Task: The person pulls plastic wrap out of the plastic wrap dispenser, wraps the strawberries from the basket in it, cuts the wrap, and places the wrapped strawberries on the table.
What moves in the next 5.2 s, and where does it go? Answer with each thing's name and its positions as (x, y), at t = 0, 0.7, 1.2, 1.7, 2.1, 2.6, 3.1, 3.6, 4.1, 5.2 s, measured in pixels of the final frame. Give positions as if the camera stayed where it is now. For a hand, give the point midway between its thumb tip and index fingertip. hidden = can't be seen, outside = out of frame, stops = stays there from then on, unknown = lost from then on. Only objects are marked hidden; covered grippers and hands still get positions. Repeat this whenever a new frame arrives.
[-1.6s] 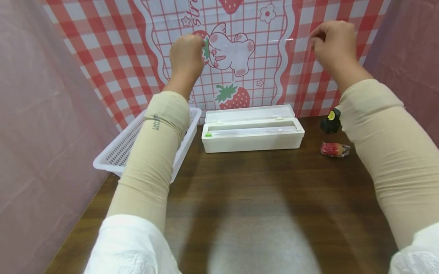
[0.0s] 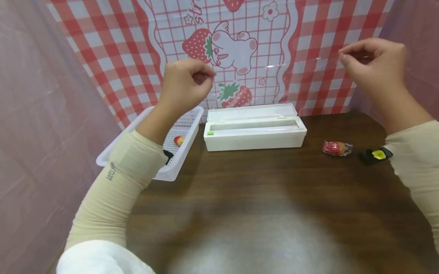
clear plastic wrap sheet: (268, 97) (264, 158) (261, 176) (261, 176) (261, 177) (261, 176) (259, 176) stops
left hand: (216, 76) (219, 188) (220, 211) (222, 219) (221, 224) (224, 203) (202, 146) (190, 122) (187, 132) (189, 133)
right hand: (342, 55) (336, 168) (320, 201) (315, 212) (317, 216) (305, 195) (293, 184) (291, 184) stops

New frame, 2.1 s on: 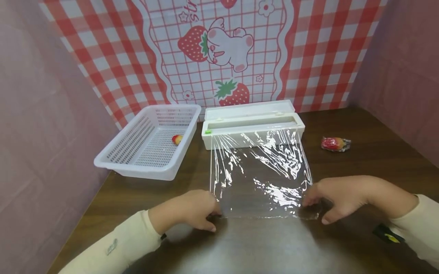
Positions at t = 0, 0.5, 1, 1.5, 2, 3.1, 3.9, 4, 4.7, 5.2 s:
red and yellow strawberry with leaves: (177, 140) (177, 140) (177, 140) (177, 140) (177, 140) (178, 135) (177, 123) (178, 124) (213, 150) (246, 174)
left hand: (219, 223) (223, 202) (200, 145) (187, 120) (184, 131) (187, 131) (187, 126) (188, 127) (223, 152) (253, 174)
right hand: (316, 213) (304, 192) (291, 181) (289, 181) (286, 181) (286, 183) stops

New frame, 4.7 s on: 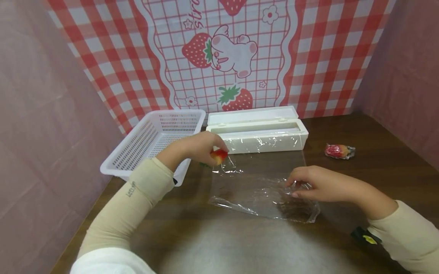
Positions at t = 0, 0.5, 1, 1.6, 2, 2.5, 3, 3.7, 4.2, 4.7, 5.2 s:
clear plastic wrap sheet: (259, 180) (261, 179) (267, 179) (269, 178) (262, 179) stops
red and yellow strawberry with leaves: (218, 157) (251, 181) (260, 186) (261, 190) stops
left hand: (227, 158) (257, 181) (264, 185) (265, 188) (252, 190) (229, 209) (223, 198) (217, 198) (215, 202) (213, 212) (212, 217)
right hand: (293, 191) (294, 192) (293, 193) (293, 195) (301, 205) (315, 220) stops

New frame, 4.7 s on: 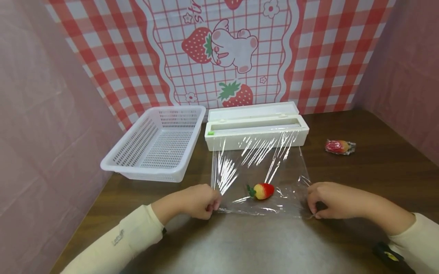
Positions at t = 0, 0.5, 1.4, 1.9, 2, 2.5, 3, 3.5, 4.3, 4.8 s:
clear plastic wrap sheet: (261, 174) (261, 176) (262, 168) (260, 168) (260, 168) (260, 168) (261, 168) (261, 165) (259, 161) (259, 157)
red and yellow strawberry with leaves: (263, 191) (263, 191) (263, 191) (263, 191) (263, 191) (263, 191) (263, 191) (263, 187) (262, 179) (260, 173)
left hand: (214, 208) (213, 213) (216, 182) (218, 178) (218, 179) (220, 183) (224, 179) (254, 187) (255, 176) (253, 168)
right hand: (319, 215) (319, 215) (314, 185) (309, 174) (308, 175) (306, 184) unknown

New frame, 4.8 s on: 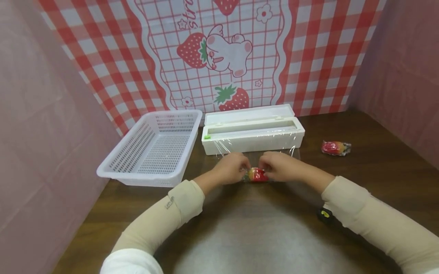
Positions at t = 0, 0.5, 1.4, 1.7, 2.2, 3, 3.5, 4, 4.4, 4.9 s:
clear plastic wrap sheet: (255, 160) (254, 158) (259, 160) (259, 157) (255, 156) (243, 156) stops
red and yellow strawberry with leaves: (257, 175) (256, 171) (257, 158) (256, 156) (255, 156) stops
left hand: (250, 170) (253, 172) (255, 156) (256, 155) (249, 144) (214, 136) stops
right hand: (268, 171) (264, 170) (262, 153) (263, 153) (263, 153) (233, 139) (214, 134) (212, 138) (214, 138) (217, 137)

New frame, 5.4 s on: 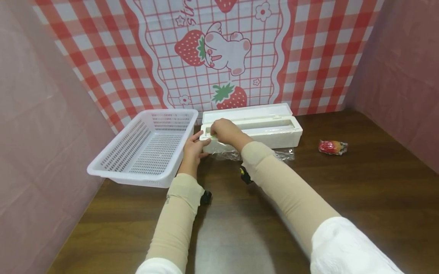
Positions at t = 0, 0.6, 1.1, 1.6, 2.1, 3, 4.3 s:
green slide cutter: (213, 136) (217, 135) (219, 136) (221, 136) (222, 136) (229, 135) (244, 134)
right hand: (220, 135) (223, 134) (224, 134) (226, 134) (227, 135) (232, 134) (247, 133)

